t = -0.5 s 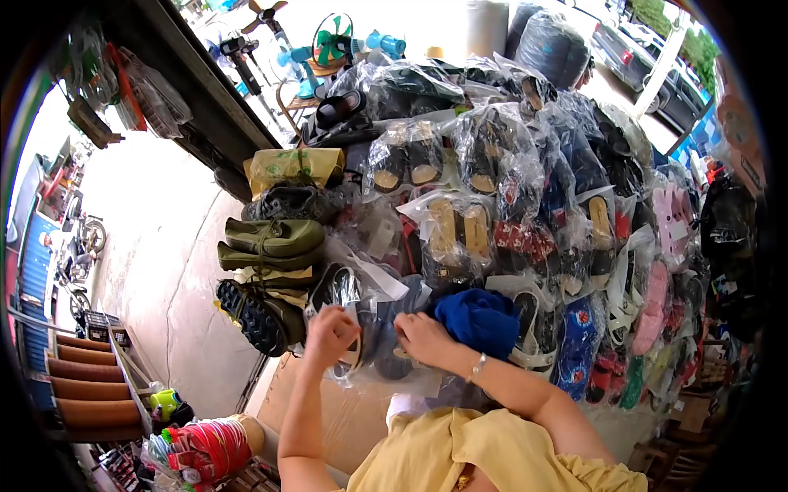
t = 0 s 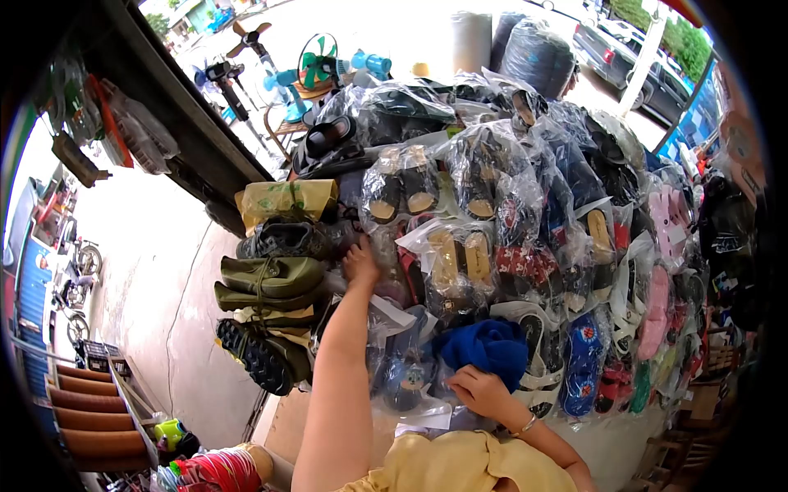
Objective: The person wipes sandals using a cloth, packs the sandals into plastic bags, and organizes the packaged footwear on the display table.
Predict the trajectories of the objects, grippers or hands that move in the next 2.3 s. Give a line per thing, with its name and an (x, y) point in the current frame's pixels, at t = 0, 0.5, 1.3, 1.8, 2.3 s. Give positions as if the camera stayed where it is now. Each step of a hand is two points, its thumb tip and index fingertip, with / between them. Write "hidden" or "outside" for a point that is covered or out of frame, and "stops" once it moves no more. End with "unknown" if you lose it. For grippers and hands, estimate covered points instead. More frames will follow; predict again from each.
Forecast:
crumpled clear plastic bags: (367, 248) (263, 204) (354, 238) (338, 276) hidden
left hand: (377, 266)/(362, 235) (262, 220)/(260, 212) (367, 274)/(375, 259) (387, 284)/(392, 265) (346, 263)/(346, 261)

